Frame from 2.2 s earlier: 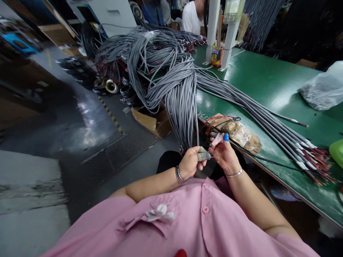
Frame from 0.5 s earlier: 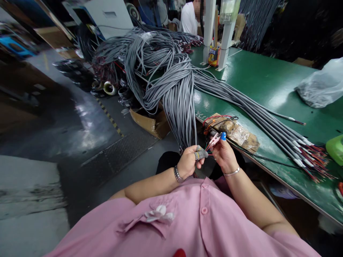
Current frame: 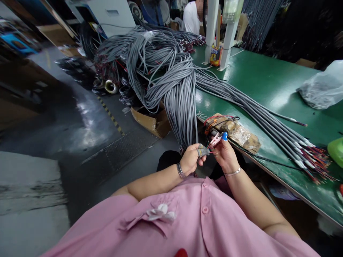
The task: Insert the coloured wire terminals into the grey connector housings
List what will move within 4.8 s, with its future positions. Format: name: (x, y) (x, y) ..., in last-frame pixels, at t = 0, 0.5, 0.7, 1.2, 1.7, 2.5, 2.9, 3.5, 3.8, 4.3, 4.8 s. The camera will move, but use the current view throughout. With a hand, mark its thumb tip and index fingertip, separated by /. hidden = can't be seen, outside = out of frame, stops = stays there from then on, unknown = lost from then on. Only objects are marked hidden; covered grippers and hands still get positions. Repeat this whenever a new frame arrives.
right hand: (224, 133)/(218, 138) (225, 134)/(216, 139) (225, 135)/(217, 141) (224, 139)/(212, 143) (208, 151)/(207, 150) (208, 150)/(209, 150) (210, 149)/(208, 151) (229, 137)/(217, 140) (222, 135)/(216, 140) (226, 138)/(215, 143) (217, 154)/(212, 157)

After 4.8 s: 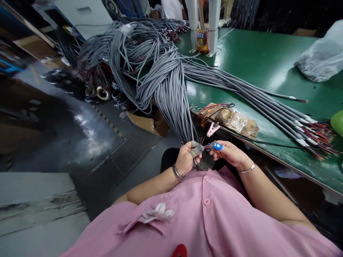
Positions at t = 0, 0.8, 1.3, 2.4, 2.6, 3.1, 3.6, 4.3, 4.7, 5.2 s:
left hand: (203, 147)/(199, 151) (205, 150)/(202, 153) (207, 153)/(203, 155) (203, 150)/(201, 154) (204, 150)/(202, 154) (204, 150)/(202, 155) (205, 150)/(202, 155) (203, 147)/(200, 152) (205, 141)/(203, 144) (205, 143)/(202, 147)
right hand: (214, 145)/(211, 149) (208, 149)/(209, 150) (205, 147)/(206, 149) (206, 146)/(208, 148) (205, 145)/(206, 146) (205, 146)/(206, 147) (205, 145)/(205, 147) (215, 137)/(210, 142) (219, 124)/(210, 129) (223, 124)/(212, 131)

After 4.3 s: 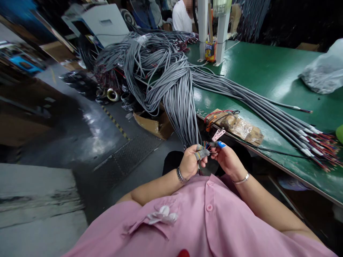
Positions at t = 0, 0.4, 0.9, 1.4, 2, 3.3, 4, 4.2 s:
left hand: (208, 151)/(204, 156) (210, 145)/(208, 148) (210, 147)/(207, 151) (209, 154)/(205, 158) (208, 154)/(205, 158) (208, 145)/(207, 148) (210, 146)/(208, 150) (208, 148)/(206, 153)
right hand: (219, 142)/(215, 147) (225, 130)/(215, 134) (228, 130)/(217, 136) (212, 151)/(210, 149) (223, 143)/(220, 146) (225, 129)/(216, 135) (227, 130)/(215, 138) (223, 136)/(214, 143)

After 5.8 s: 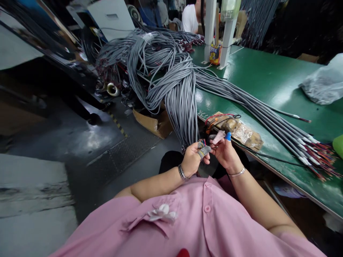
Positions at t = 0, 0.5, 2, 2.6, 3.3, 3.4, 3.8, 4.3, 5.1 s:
grey cable with coloured wire ends: (203, 147) (204, 156) (200, 151) (205, 148) (201, 148) (201, 148) (203, 146) (201, 149) (203, 146)
left hand: (210, 148)/(207, 152) (215, 161)/(210, 161) (207, 151)/(205, 155) (213, 149)/(209, 152) (207, 149)/(206, 152) (207, 148)/(206, 150) (210, 146)/(208, 149) (207, 149)/(205, 153) (209, 147)/(207, 149)
right hand: (228, 134)/(215, 140) (210, 153)/(211, 156) (215, 147)/(215, 151) (224, 133)/(218, 136) (225, 134)/(218, 138) (225, 135)/(217, 139) (224, 133)/(219, 137) (227, 134)/(217, 139) (225, 132)/(218, 135)

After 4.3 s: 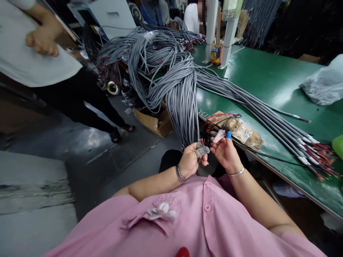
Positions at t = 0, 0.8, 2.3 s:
grey cable with coloured wire ends: (201, 148) (203, 145) (190, 146)
left hand: (207, 148)/(205, 152) (209, 146)/(208, 148) (193, 145)/(192, 149)
right hand: (227, 133)/(217, 138) (225, 132)/(218, 134) (224, 147)/(223, 148)

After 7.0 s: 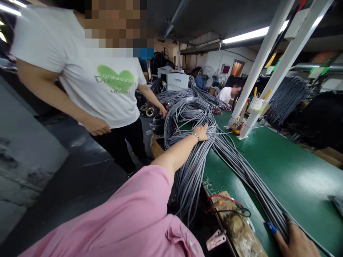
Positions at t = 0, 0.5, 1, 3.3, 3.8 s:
left hand: (210, 139)/(207, 125) (196, 141)/(195, 129) (192, 144)/(190, 132) (181, 158)/(183, 159) unknown

